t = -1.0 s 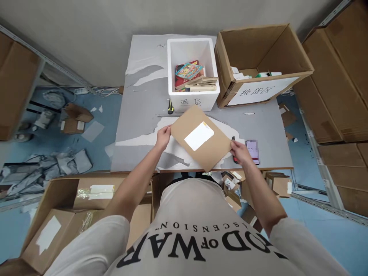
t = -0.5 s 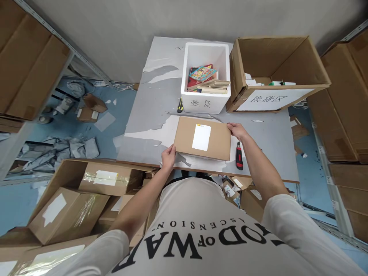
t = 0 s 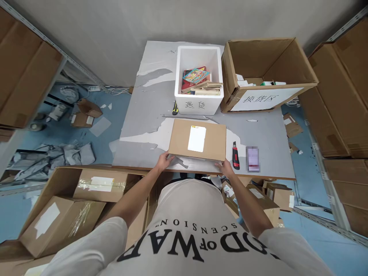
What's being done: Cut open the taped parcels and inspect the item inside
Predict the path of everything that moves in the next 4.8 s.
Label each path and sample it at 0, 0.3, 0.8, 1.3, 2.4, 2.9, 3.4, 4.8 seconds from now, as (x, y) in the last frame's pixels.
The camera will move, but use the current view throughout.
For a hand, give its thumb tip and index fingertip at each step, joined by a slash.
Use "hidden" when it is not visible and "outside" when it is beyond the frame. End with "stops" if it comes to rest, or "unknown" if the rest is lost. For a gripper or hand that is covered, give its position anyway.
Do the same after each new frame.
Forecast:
red and black utility knife: (236, 156) (236, 156) (236, 156) (236, 156) (236, 156) (236, 156) (236, 156) (212, 123)
left hand: (176, 157)/(175, 152) (173, 150)/(172, 149) (174, 137)/(171, 146) unknown
right hand: (215, 162)/(217, 157) (223, 154)/(223, 156) (222, 140)/(223, 147) unknown

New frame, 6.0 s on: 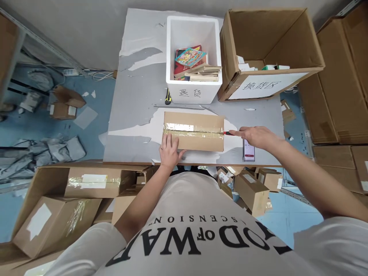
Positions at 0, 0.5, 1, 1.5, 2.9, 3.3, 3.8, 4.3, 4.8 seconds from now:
red and black utility knife: (233, 133) (246, 140) (243, 144) (240, 144) (239, 165) (230, 160) (225, 113) (230, 121) (221, 168)
left hand: (186, 150)/(178, 139) (189, 153)/(178, 130) (189, 152)/(180, 126) (190, 152)/(180, 126) (169, 121)/(167, 112) (167, 120)/(168, 115) (172, 157)/(169, 154) (169, 155)/(169, 152) (186, 100)/(187, 100)
right hand: (244, 138)/(229, 132) (240, 145)/(241, 135) (236, 147)/(236, 136) (237, 152)/(234, 141) (236, 165)/(236, 161) (229, 156)/(229, 154) (222, 107)/(223, 107) (227, 115)/(229, 114) (222, 169)/(219, 163)

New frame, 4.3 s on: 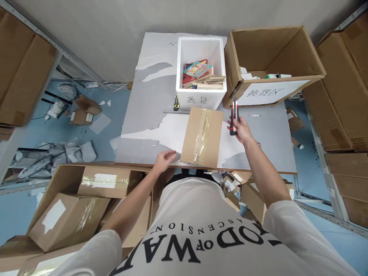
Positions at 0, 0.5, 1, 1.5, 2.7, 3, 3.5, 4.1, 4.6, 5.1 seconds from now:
red and black utility knife: (234, 118) (227, 164) (240, 142) (232, 117) (239, 151) (238, 157) (248, 151) (232, 147) (228, 153) (228, 153)
left hand: (177, 155)/(177, 153) (193, 105)/(195, 105) (177, 116)/(178, 115) (168, 143)/(166, 140) (193, 152)/(182, 131) (193, 153)/(183, 132) (194, 151)/(183, 131) (194, 153)/(187, 139) (195, 158)/(191, 143) (193, 160)/(191, 145)
right hand: (232, 119)/(234, 117) (228, 170)/(225, 165) (240, 149)/(239, 147) (233, 123)/(234, 121) (238, 161)/(237, 151) (235, 167)/(236, 157) (243, 160)/(247, 152) (223, 154)/(231, 146) (211, 138)/(210, 124) (214, 110)/(221, 107)

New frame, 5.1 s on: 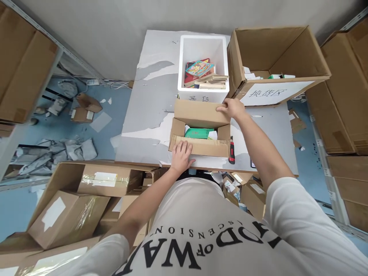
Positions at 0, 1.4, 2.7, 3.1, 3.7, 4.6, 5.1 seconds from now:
taped cardboard parcel: (201, 133) (198, 139) (199, 140) (195, 136) (199, 119) stops
green and white product box: (200, 133) (200, 133) (199, 134) (191, 131) (234, 138) (202, 158) (203, 159)
crumpled white packing paper: (187, 129) (187, 129) (187, 129) (184, 125) (188, 118) stops
left hand: (194, 160)/(191, 145) (180, 142)/(185, 137) (185, 164)/(179, 140) (186, 159)/(177, 147) (186, 137)/(178, 122) (204, 156)/(203, 152) (197, 155)/(204, 147)
right hand: (216, 110)/(222, 107) (210, 155)/(202, 152) (185, 139)/(185, 133) (189, 137)/(185, 128) (227, 149)/(234, 138) (203, 161)/(200, 153) (209, 163)/(208, 155)

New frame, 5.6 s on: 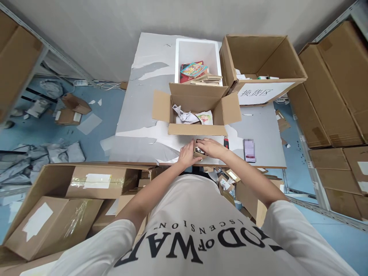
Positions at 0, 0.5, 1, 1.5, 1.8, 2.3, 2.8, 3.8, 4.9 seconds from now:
green and white product box: (199, 150) (197, 150) (200, 151) (206, 163) (206, 163) (206, 163) (206, 163) (206, 163) (196, 153)
light green bottle: (200, 147) (198, 148) (209, 133) (213, 121) (213, 120) (213, 120) (211, 122) (212, 129) (199, 147)
left hand: (202, 159)/(194, 139) (200, 156)/(197, 142) (201, 163)/(192, 139) (194, 137)/(210, 140) (204, 144)/(199, 134) (196, 138)/(212, 140) (210, 150)/(199, 140) (210, 155)/(196, 143) (201, 157)/(197, 141)
right hand: (202, 150)/(195, 146) (205, 152)/(198, 146) (217, 128)/(210, 113) (230, 85)/(217, 91) (231, 89)/(218, 88) (228, 96)/(219, 91) (229, 99)/(222, 97) (221, 109)/(221, 104) (208, 154)/(204, 142)

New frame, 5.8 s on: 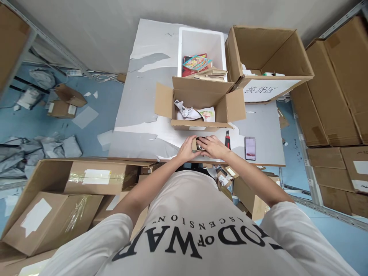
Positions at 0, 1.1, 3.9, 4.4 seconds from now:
taped cardboard parcel: (201, 106) (201, 106) hidden (201, 115)
green and white product box: (198, 146) (205, 144) (270, 71) hidden
right hand: (201, 154)/(197, 143) (205, 142)/(202, 139) (261, 99)/(264, 92) (218, 134)/(219, 129)

